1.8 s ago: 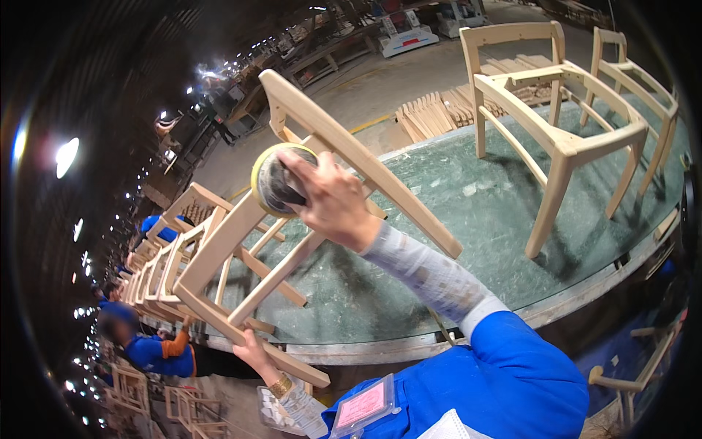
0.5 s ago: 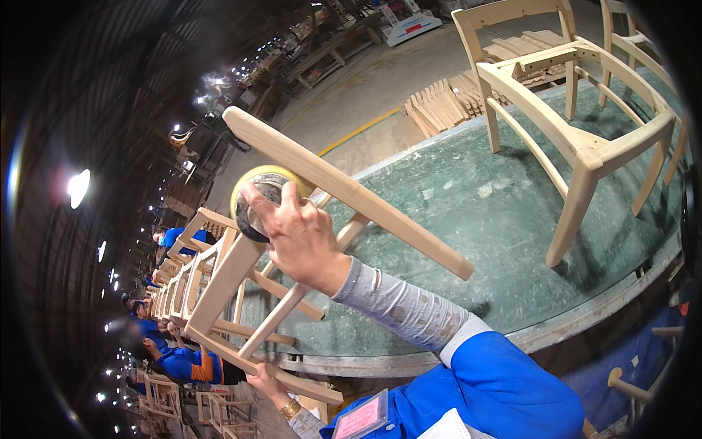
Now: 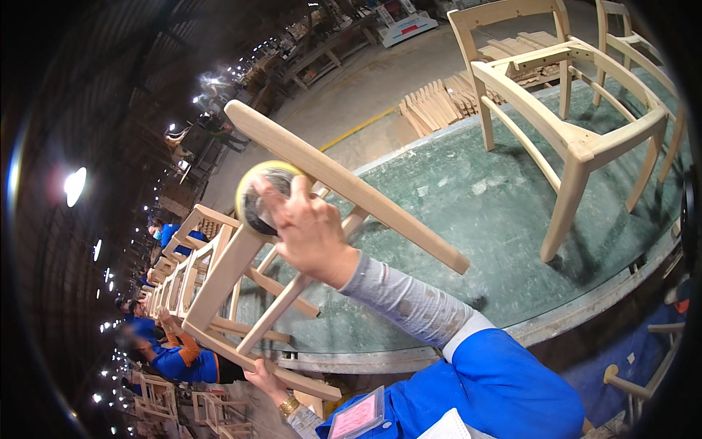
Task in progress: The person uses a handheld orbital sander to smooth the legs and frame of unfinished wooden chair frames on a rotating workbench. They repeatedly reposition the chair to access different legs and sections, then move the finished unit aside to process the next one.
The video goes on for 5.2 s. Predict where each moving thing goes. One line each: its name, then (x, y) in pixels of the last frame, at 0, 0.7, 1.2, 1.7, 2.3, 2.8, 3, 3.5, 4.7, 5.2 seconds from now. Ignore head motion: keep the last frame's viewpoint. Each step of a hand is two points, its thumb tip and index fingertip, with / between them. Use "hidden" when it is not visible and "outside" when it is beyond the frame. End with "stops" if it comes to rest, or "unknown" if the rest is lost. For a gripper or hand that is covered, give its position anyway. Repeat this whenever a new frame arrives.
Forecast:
yellow-pad orbital sander: (270, 198) (266, 197) (451, 194) (468, 241) (453, 245) (461, 301) (420, 314) (399, 322) stops
unfinished wooden chair frame: (283, 252) (284, 245) (278, 240) (271, 232) (257, 238) (245, 257) (241, 263) (235, 263) (283, 231) (269, 227)
left hand: (258, 358)/(255, 354) (254, 354)/(252, 350) (247, 335)/(245, 333) (232, 319)/(229, 320) (238, 323)/(234, 324) (220, 323)/(233, 309) (215, 312)/(226, 298) (217, 303)/(226, 291) (306, 298)/(307, 298) (254, 295)/(251, 290)
right hand: (285, 222)/(259, 174) (276, 216)/(251, 166) (455, 202)/(478, 152) (473, 250)/(487, 208) (461, 252)/(468, 211) (469, 304)/(467, 268) (426, 316)/(420, 285) (395, 316)/(392, 290) (363, 388)/(370, 363) (414, 319)/(424, 307)

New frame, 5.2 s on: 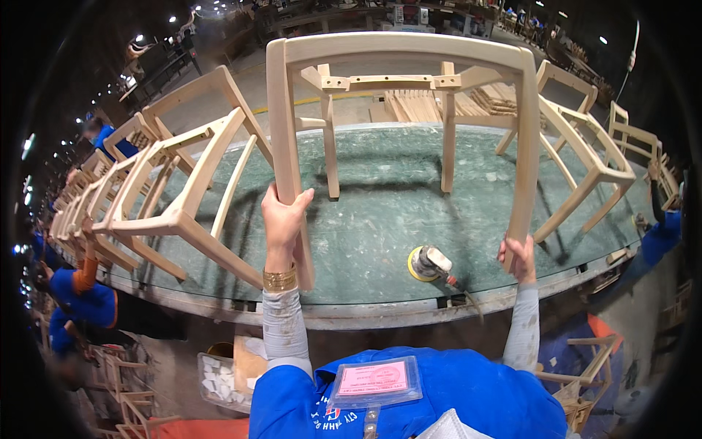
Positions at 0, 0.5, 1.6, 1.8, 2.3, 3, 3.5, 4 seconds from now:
yellow-pad orbital sander: (429, 263) (429, 263) (405, 288) (414, 270) (380, 186) (269, 161) (238, 109) (252, 62)
unfinished wooden chair frame: (397, 110) (401, 109) (398, 103) (398, 104) (394, 113) (345, 123) (351, 119) (364, 107)
left hand: (310, 191)/(296, 186) (302, 187)/(289, 180) (308, 193)/(291, 185) (296, 181)/(303, 180) (286, 190)/(306, 177) (302, 196)/(318, 177) (307, 210)/(321, 197) (303, 200)/(320, 192)
right hand: (508, 241)/(506, 235) (480, 248)/(495, 225) (408, 291)/(413, 259) (421, 280)/(431, 243) (403, 202)/(420, 145) (338, 159)/(276, 118) (287, 96)/(233, 67) (296, 65)/(246, 32)

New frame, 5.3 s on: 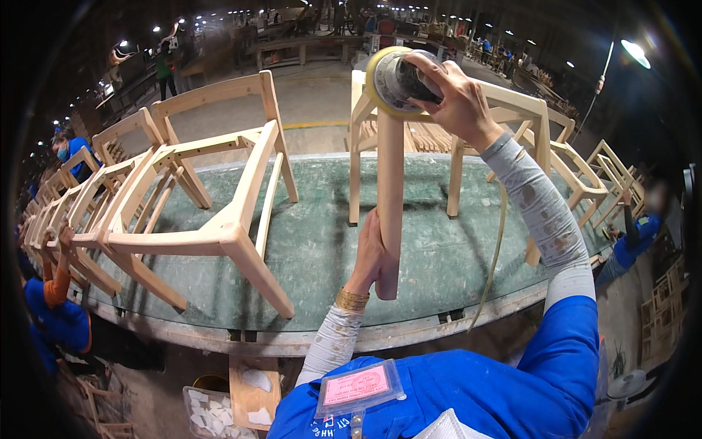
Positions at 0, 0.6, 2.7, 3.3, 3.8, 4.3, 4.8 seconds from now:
yellow-pad orbital sander: (401, 81) (406, 74) (494, 85) (443, 286) (358, 327) (352, 319) (350, 320)
unfinished wooden chair frame: (433, 132) (437, 128) (436, 136) (408, 136) (404, 139) (424, 140) (450, 143)
left hand: (373, 213)/(385, 207) (376, 213)/(387, 205) (370, 192)/(393, 197) (370, 178)/(397, 179) (352, 183)/(401, 178) (362, 184)/(398, 184) (406, 227)/(399, 214)
right hand: (412, 100)/(407, 55) (421, 92)/(415, 47) (493, 94)/(511, 54) (447, 297)/(464, 264) (358, 329)/(356, 301) (363, 329)/(366, 303) (487, 282)/(508, 273)

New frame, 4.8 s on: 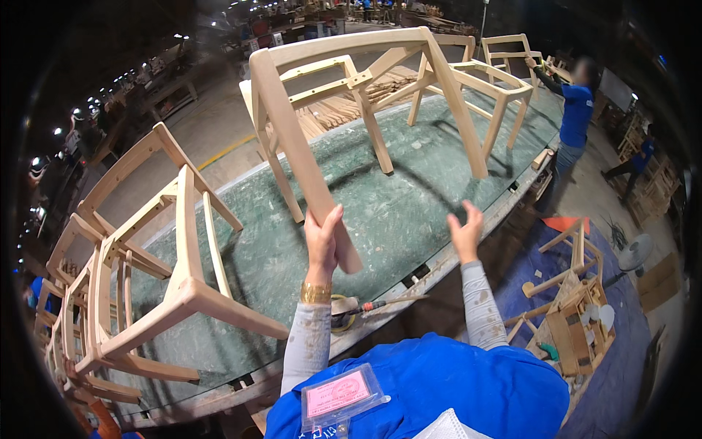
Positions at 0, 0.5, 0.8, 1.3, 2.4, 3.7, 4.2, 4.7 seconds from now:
unfinished wooden chair frame: (346, 110) (360, 125) (366, 122) (366, 127) (405, 129) stops
unfinished wooden chair frame: (170, 263) (170, 263) (170, 263) (170, 263) (163, 266) (198, 253) (168, 256) (166, 252)
left hand: (341, 206)/(331, 196) (349, 264)/(333, 262) (343, 267)/(329, 267) (365, 267)/(359, 270) (266, 309)/(237, 325) (190, 362)/(188, 365) (127, 357)/(136, 356) (124, 350)/(130, 347)
right hand: (449, 219)/(464, 202) (469, 179)/(477, 174) (468, 179)/(477, 174) (471, 181)/(479, 179) (426, 218)/(426, 196) (235, 205)/(219, 222) (305, 297)/(296, 279) (283, 220)/(285, 204)

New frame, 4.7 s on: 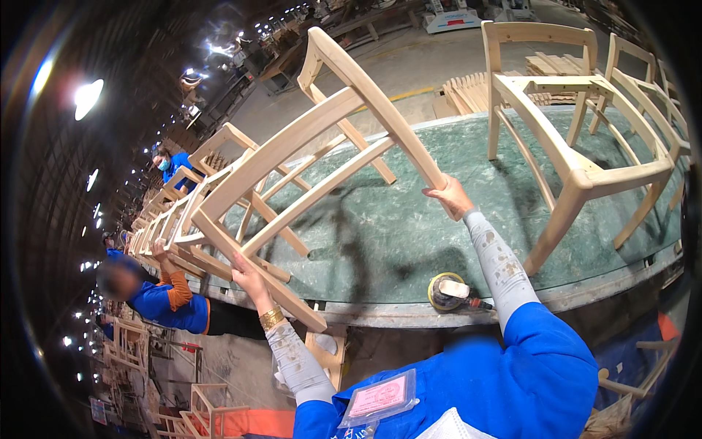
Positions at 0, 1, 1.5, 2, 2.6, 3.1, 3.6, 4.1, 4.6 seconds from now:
yellow-pad orbital sander: (450, 292) (446, 292) (404, 278) (309, 138) (410, 118) (399, 156) (371, 122) (390, 128) (392, 202)
unfinished wooden chair frame: (313, 181) (315, 154) (310, 162) (323, 182) (336, 177) (330, 181) (325, 184) (323, 189) (328, 181)
left hand: (238, 247)/(246, 246) (227, 196)/(239, 206) (233, 216)/(242, 222) (238, 258)/(244, 256) (244, 269)/(247, 265) (244, 268)/(247, 264) (238, 272)/(245, 269) (237, 276)/(246, 276) (234, 266)/(240, 265)
right hand: (427, 190)/(436, 175) (446, 301)/(444, 273) (416, 290)/(412, 254) (329, 156)/(319, 101) (426, 138)/(422, 92) (415, 177)/(406, 128) (357, 153)/(340, 106) (364, 162)/(349, 114) (373, 237)/(363, 190)

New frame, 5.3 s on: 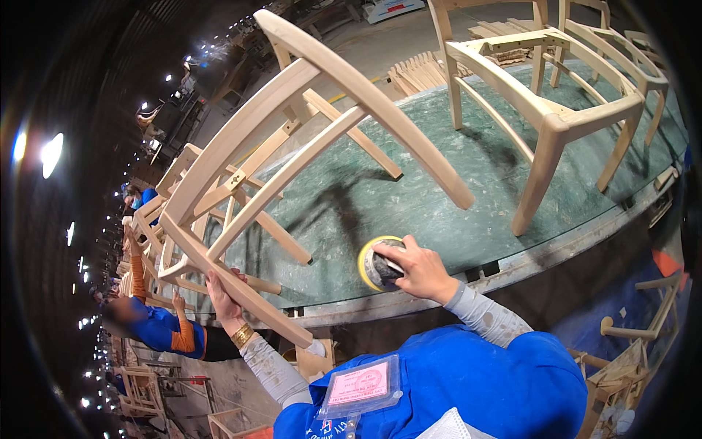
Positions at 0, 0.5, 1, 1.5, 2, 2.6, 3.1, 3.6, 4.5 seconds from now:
yellow-pad orbital sander: (384, 263) (437, 149) (436, 149) (448, 260) (408, 260) stops
unfinished wooden chair frame: (285, 170) (284, 163) (281, 168) (253, 184) (250, 185) (247, 195) (247, 198) (314, 166) (280, 129)
left hand: (207, 274)/(215, 266) (208, 271)/(215, 264) (210, 272)/(224, 270) (194, 265)/(213, 241) (194, 250)/(212, 228) (214, 248)/(227, 235) (266, 266)/(269, 260) (298, 250)/(301, 248) (232, 206)/(230, 207)
right hand: (397, 275)/(374, 247) (449, 170)/(460, 127) (454, 161)/(458, 120) (466, 261)/(468, 220) (419, 256)/(414, 226) (277, 313)/(278, 296) (304, 333)/(308, 313) (378, 347)/(394, 328) (412, 167)/(415, 179)

